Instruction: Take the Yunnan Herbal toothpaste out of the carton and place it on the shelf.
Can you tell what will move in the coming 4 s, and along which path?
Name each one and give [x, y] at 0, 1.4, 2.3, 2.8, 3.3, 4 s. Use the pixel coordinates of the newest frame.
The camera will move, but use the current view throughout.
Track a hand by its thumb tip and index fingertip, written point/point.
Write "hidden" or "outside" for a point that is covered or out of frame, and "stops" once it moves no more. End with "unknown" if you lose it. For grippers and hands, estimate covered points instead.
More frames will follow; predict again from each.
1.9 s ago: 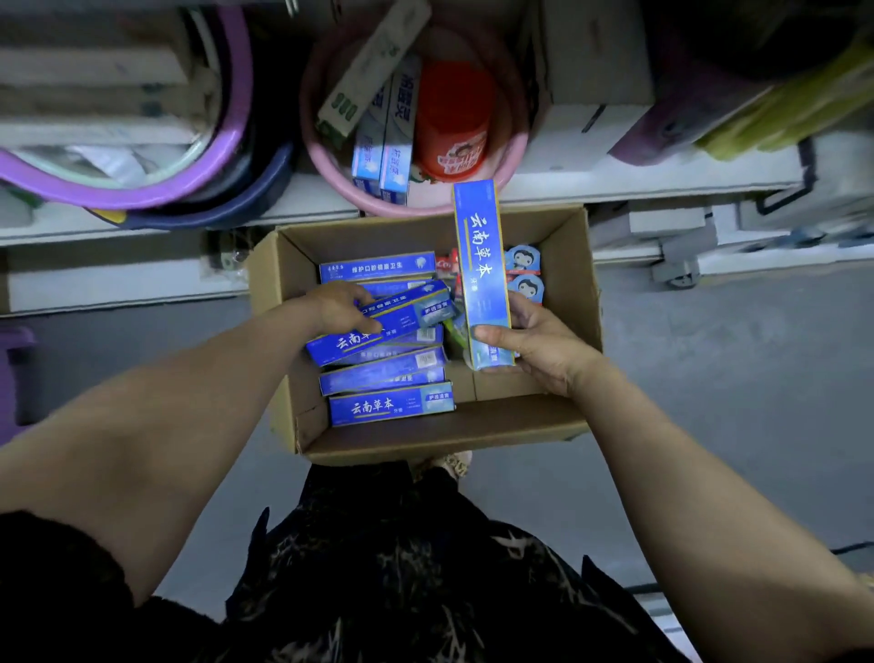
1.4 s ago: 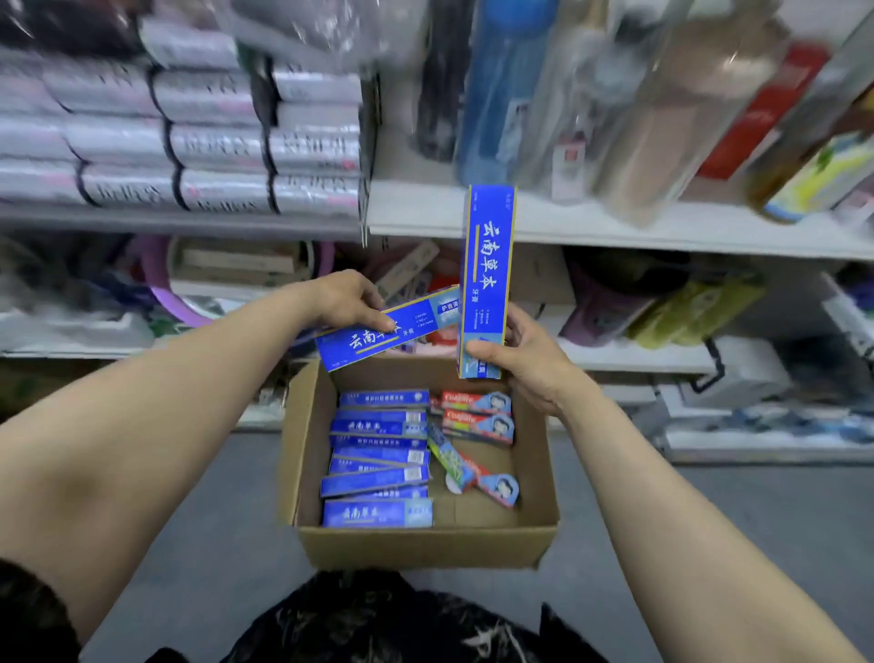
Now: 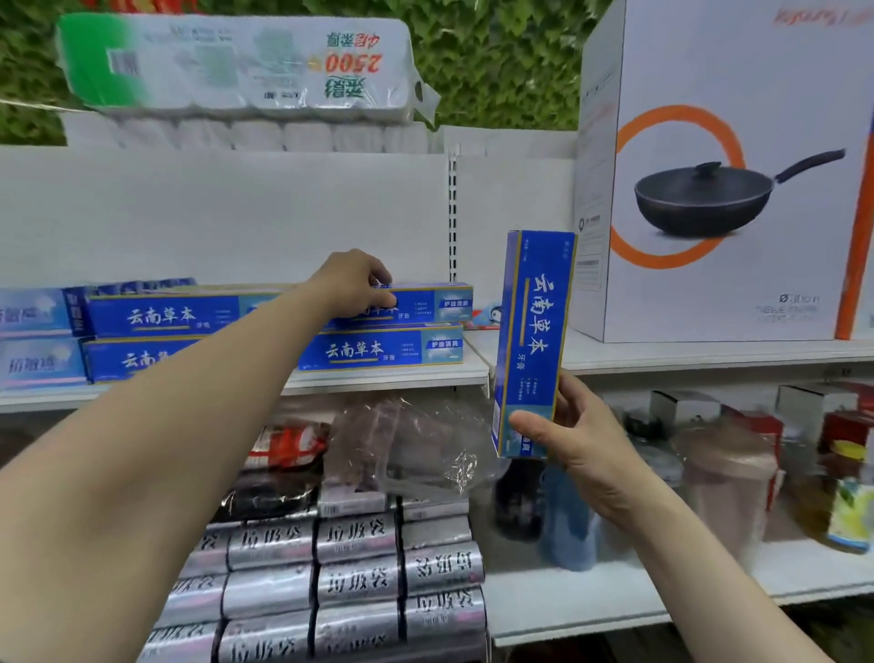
blue Yunnan Herbal toothpaste box: [534, 342] [381, 303] stops
left hand: [394, 301]/[387, 282] [337, 213]/[325, 215] [586, 448]/[548, 398] outside/[586, 654] outside outside
right hand: [515, 425]/[517, 377] [430, 305]/[425, 277] [649, 446]/[624, 383] outside/[657, 604] outside outside

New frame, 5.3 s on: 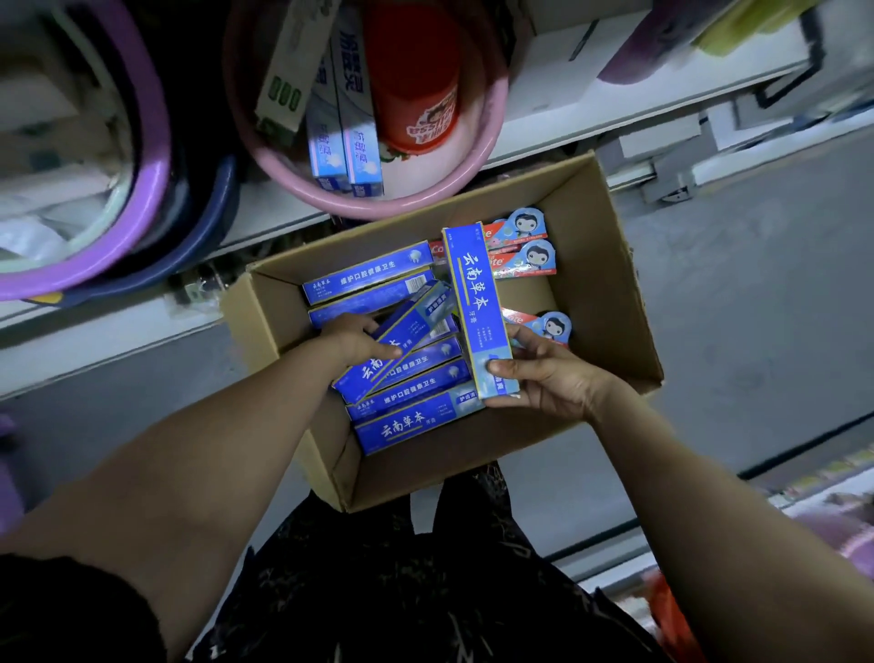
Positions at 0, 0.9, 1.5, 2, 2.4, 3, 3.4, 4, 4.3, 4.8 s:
blue Yunnan Herbal toothpaste box: [396, 342] outside hidden hidden hidden hidden hidden hidden hidden hidden

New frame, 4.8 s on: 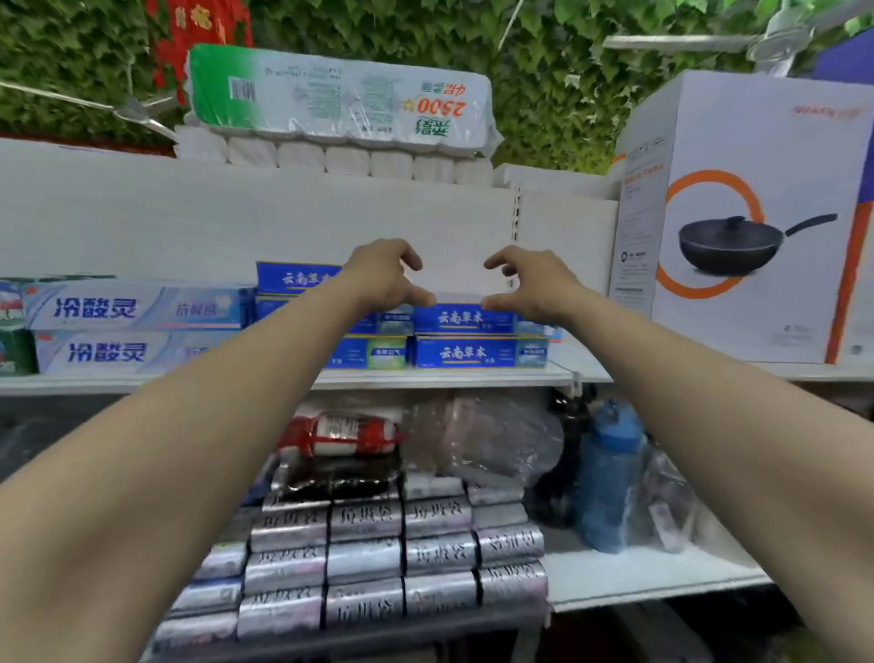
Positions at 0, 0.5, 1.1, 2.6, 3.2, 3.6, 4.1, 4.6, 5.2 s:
left hand: [436, 302]/[417, 269] [600, 454]/[575, 413] outside outside outside outside outside outside outside
right hand: [479, 305]/[486, 266] [651, 460]/[638, 409] outside outside outside outside outside outside outside

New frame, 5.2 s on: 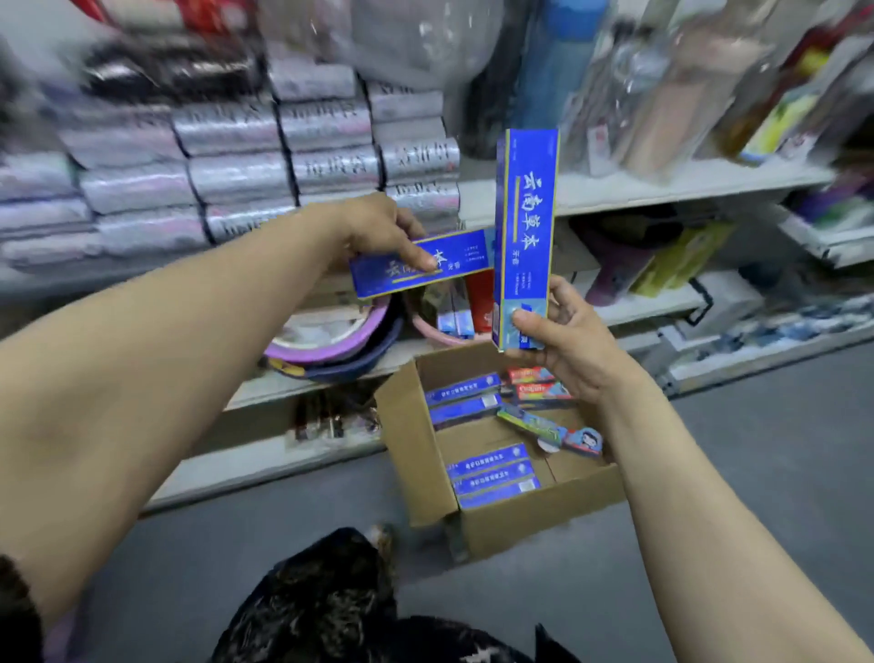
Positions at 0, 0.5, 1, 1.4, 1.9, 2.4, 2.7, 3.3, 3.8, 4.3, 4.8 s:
blue Yunnan Herbal toothpaste box: [526, 239] outside hidden hidden hidden hidden hidden outside outside outside outside
blue Yunnan Herbal toothpaste box: [430, 261] outside hidden outside outside outside outside hidden hidden hidden hidden
left hand: [431, 269]/[427, 255] outside outside outside outside outside unknown
right hand: [516, 318]/[521, 286] [340, 11]/outside outside outside outside outside outside outside outside outside outside

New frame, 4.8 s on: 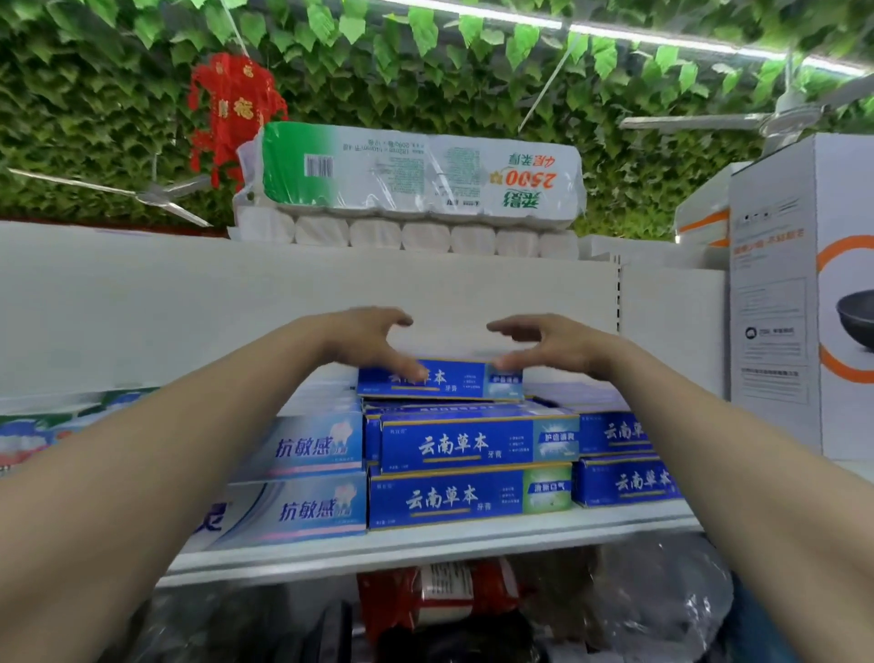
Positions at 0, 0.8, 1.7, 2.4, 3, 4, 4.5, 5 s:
left hand: [426, 376]/[412, 325] [496, 399]/[451, 428] [601, 409]/[544, 413] outside outside outside outside outside
right hand: [494, 366]/[487, 331] [529, 419]/[528, 411] [657, 439]/[638, 373] outside outside outside outside outside

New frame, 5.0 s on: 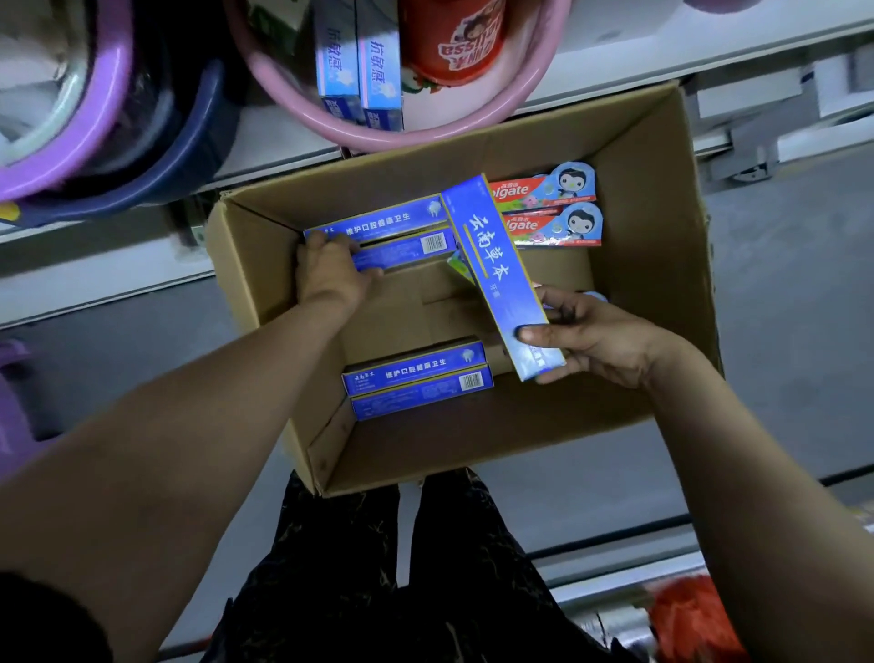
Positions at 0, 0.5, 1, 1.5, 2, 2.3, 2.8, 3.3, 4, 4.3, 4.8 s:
blue Yunnan Herbal toothpaste box: [504, 278] [489, 286] [507, 286] [564, 307] hidden hidden hidden hidden hidden hidden hidden
blue Yunnan Herbal toothpaste box: [389, 252] [383, 258] [403, 295] [384, 268] hidden hidden hidden hidden hidden hidden hidden
left hand: [379, 269]/[355, 248] [384, 296]/[357, 251] [405, 320]/[387, 281] [383, 309]/[371, 293] unknown
right hand: [524, 339]/[504, 312] [505, 341]/[490, 319] [510, 353]/[498, 324] [495, 402]/[506, 330] unknown

